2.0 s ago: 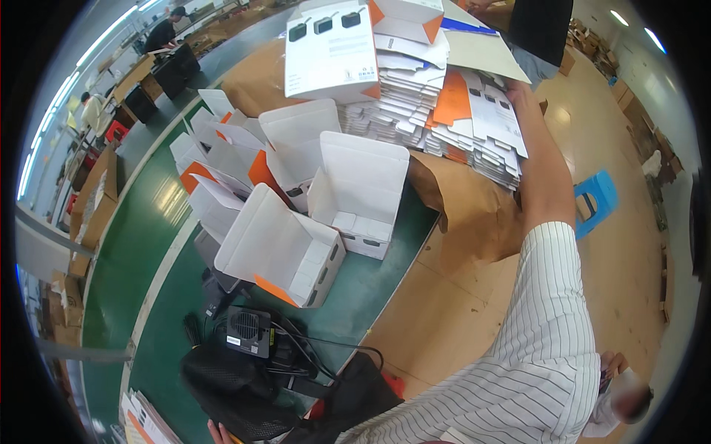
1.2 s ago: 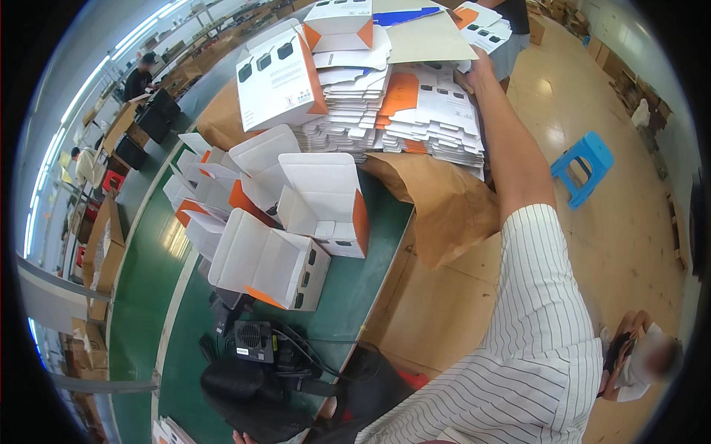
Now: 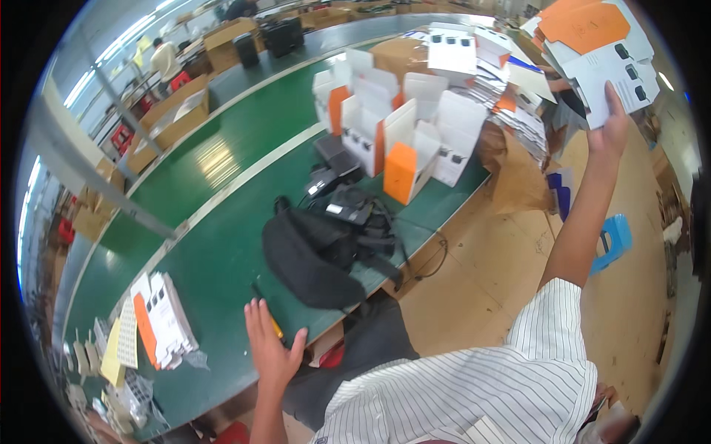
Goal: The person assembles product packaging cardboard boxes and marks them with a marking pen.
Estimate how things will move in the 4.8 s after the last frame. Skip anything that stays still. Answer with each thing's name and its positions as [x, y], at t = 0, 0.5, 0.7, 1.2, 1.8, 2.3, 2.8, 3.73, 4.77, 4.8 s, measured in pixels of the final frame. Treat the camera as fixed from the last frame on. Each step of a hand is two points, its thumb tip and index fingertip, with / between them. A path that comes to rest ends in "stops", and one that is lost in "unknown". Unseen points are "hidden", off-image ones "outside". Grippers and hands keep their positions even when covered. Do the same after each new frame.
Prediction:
stack of flat white and orange box blanks: [597, 55] [243, 256] [195, 306] [201, 325] [205, 338] [200, 349] [212, 363] [165, 353] [194, 354] [194, 354]
left hand: [298, 333]/[261, 303] [194, 350]/[183, 295] [194, 324]/[173, 307] [224, 359]/[191, 335] [228, 356]/[177, 337] [239, 375]/[182, 358] [208, 395]/[189, 384] [186, 351]/[181, 346] [206, 369]/[204, 353] [207, 368]/[203, 353]
right hand: [607, 82]/[606, 74] [301, 289]/[290, 254] [264, 324]/[248, 293] [253, 340]/[228, 286] [250, 344]/[230, 287] [222, 326]/[203, 308] [203, 286]/[197, 295] [201, 256]/[210, 230] [221, 351]/[170, 286] [224, 348]/[176, 273]

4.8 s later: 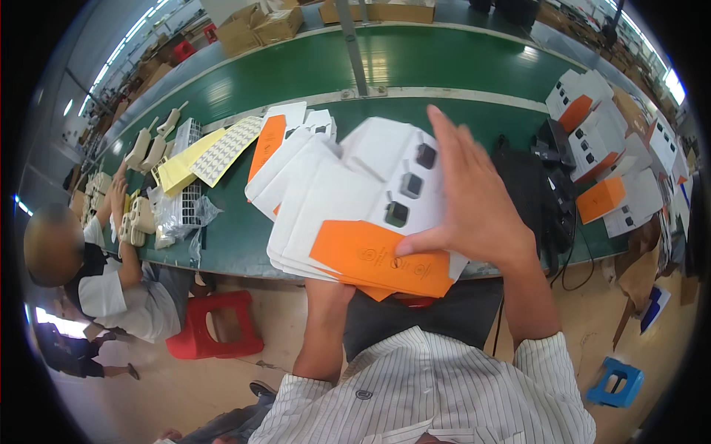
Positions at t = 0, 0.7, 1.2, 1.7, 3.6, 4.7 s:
stack of flat white and orange box blanks: [361, 211] [423, 220] [406, 237] [368, 230] [410, 213] [410, 213]
flat white and orange box blank: hidden hidden hidden [368, 230] [414, 213] [414, 213]
left hand: [333, 233]/[335, 214] [404, 273]/[373, 210] [397, 276]/[360, 224] [345, 228]/[345, 217] [416, 288]/[411, 236] [417, 293]/[411, 242]
right hand: [406, 227]/[440, 118] [482, 223]/[469, 185] [478, 236]/[450, 171] [465, 230]/[456, 203] [453, 242]/[443, 230] [438, 250]/[447, 244]

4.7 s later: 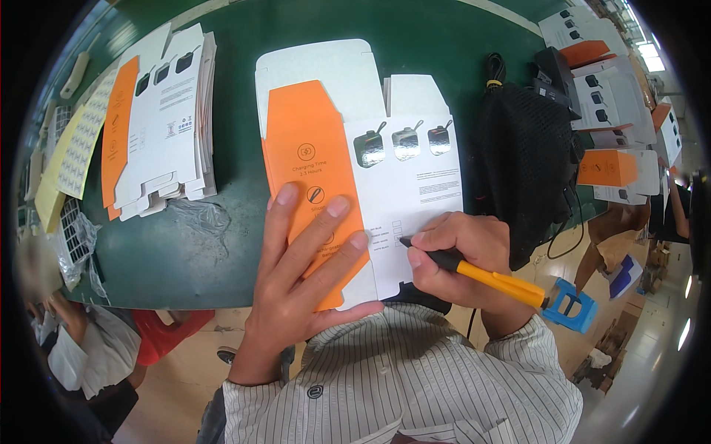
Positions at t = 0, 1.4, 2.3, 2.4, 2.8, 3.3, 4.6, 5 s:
yellow and black marking pen: [475, 272] [482, 275] [463, 261] [497, 319] [470, 259] [463, 262] [439, 261] [460, 259]
flat white and orange box blank: [358, 181] [359, 173] [136, 127] [136, 127] [136, 127] [136, 127] hidden hidden
flat white and orange box blank: hidden hidden [349, 183] [349, 183] [349, 183] [349, 183] [159, 107] [150, 115]
left hand: [378, 307]/[360, 240] [329, 307]/[234, 209] [357, 302]/[322, 226] [366, 298]/[350, 228] [374, 297]/[355, 228] [372, 294]/[357, 230] [126, 155]/[95, 136] [370, 296]/[343, 217]
right hand: [409, 255]/[425, 248] [445, 233]/[470, 180] [436, 235]/[463, 182] [476, 249]/[489, 208] [408, 251]/[418, 239] [405, 247]/[413, 241] [407, 242]/[411, 191] [404, 256]/[409, 236]

